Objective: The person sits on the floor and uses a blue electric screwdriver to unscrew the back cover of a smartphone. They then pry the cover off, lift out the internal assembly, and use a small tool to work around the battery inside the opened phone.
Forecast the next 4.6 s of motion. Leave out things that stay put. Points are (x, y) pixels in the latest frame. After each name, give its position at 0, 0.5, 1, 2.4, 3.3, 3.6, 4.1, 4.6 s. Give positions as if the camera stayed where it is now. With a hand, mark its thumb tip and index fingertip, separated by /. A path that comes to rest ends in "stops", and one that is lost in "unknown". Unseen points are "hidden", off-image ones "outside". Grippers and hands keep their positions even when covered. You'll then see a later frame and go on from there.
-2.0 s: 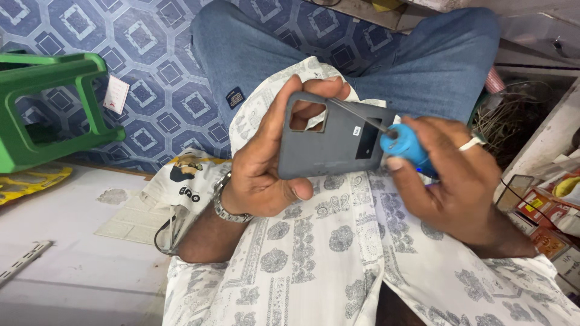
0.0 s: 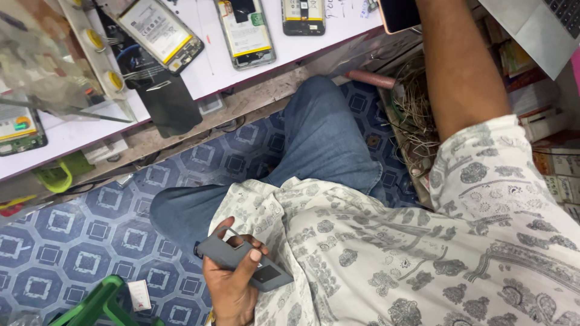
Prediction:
gray phone back cover: (241, 262) (247, 232) (248, 238) (271, 237) (267, 236) (264, 238) (266, 230) (264, 225)
left hand: (255, 252)/(232, 224) (228, 222)/(236, 210) (220, 232)/(236, 220) (248, 235)/(263, 225) (248, 234)/(261, 225) (248, 232)/(264, 224) (254, 228)/(264, 223) (257, 221)/(262, 219)

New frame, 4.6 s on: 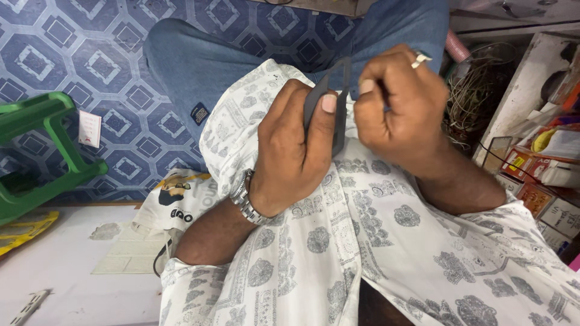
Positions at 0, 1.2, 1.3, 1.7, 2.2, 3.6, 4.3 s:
gray phone back cover: (330, 110) (320, 116) (316, 112) (283, 82) (292, 95) (291, 97) (282, 96)
left hand: (329, 100)/(327, 103) (312, 94)/(320, 97) (306, 89)/(316, 93) (257, 41)/(281, 50) (272, 61)/(288, 62) (305, 95)/(303, 124) (297, 91)/(306, 100)
right hand: (373, 80)/(373, 84) (372, 80)/(384, 90) (365, 80)/(369, 82) (320, 105)/(320, 108) (319, 88)/(310, 87) (328, 88)/(316, 85) (325, 89)/(313, 74)

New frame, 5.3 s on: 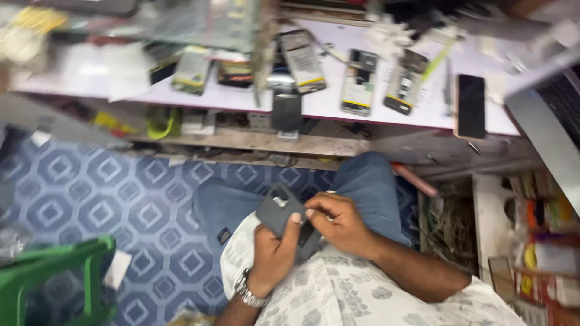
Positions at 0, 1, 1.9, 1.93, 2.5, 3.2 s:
gray phone back cover: (289, 220) (326, 241) (304, 227) (300, 226) (289, 235) (311, 230)
left hand: (296, 218)/(303, 221) (336, 241)/(334, 256) (314, 229)/(316, 239) (309, 227)/(313, 236) (304, 239)/(306, 238) (329, 228)/(330, 229)
right hand: (312, 214)/(308, 212) (346, 239)/(339, 235) (332, 244)/(323, 239) (332, 247)/(320, 236) (322, 191)/(322, 200) (304, 209)/(306, 211)

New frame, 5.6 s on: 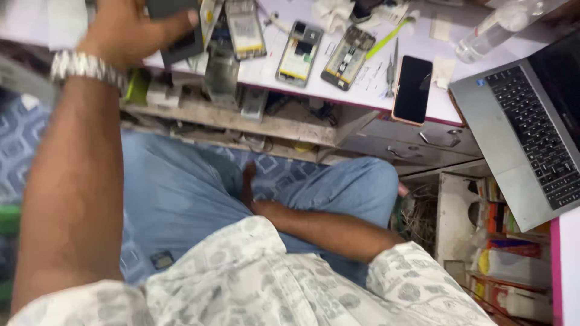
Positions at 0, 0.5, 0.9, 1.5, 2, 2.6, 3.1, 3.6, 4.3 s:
gray phone back cover: hidden (154, 44) (231, 167) (258, 161) (278, 181) (275, 182) (267, 166) (265, 173) (264, 175)
right hand: (227, 227)/(230, 218) (233, 141)/(238, 151) (227, 191)/(226, 184) (251, 174)/(246, 184) (259, 188)/(257, 192) (262, 185)/(257, 187) (249, 170)/(241, 168) (243, 175)/(235, 170) (240, 175)/(232, 172)

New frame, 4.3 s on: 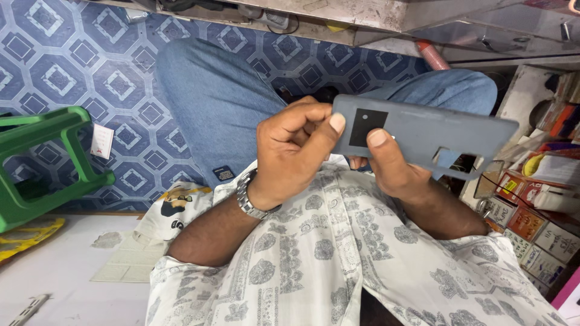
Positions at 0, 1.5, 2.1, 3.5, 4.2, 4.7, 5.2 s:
gray phone back cover: (421, 138) (375, 139) (379, 139) (369, 148) (362, 150) (353, 152) (371, 143)
left hand: (337, 126)/(343, 117) (358, 119)/(361, 119) (355, 123)/(366, 114) (350, 129)/(352, 127) (340, 134)/(352, 118) (343, 124)/(349, 121) (345, 126)/(358, 107)
right hand: (379, 134)/(358, 123) (362, 139)/(353, 126) (365, 136)/(354, 128) (366, 145)/(359, 136) (360, 148)/(354, 143) (348, 150)/(352, 149) (367, 139)/(359, 131)

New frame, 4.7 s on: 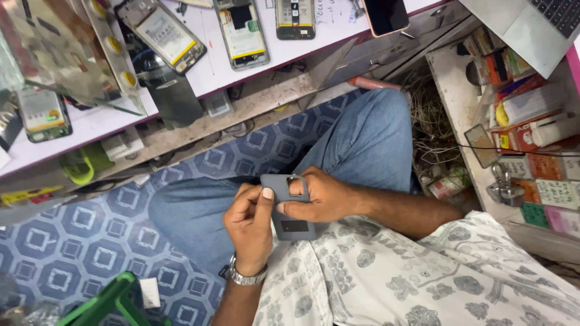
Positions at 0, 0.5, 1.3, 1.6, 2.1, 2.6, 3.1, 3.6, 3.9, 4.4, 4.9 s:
gray phone back cover: (289, 207) (294, 195) (287, 178) (313, 121) (249, 185) (247, 184) (220, 178) (189, 171) (214, 157) (213, 161) (219, 169)
left hand: (269, 193)/(272, 189) (271, 194)/(269, 178) (261, 160)/(260, 165) (276, 192)/(277, 196) (251, 182)/(251, 166) (248, 186)/(248, 160) (193, 180)/(203, 148) (146, 180)/(160, 141) (169, 161)/(191, 124) (170, 163)/(193, 126) (180, 175)/(210, 139)
right hand: (284, 209)/(289, 206) (287, 195)/(279, 192) (282, 180)/(276, 177) (306, 124)/(298, 124) (274, 120)/(271, 123) (334, 49)/(333, 45) (245, 48)/(264, 24) (250, 51)/(260, 46) (274, 4)/(269, 0) (253, 23)/(253, 22) (248, 40)/(273, 30)

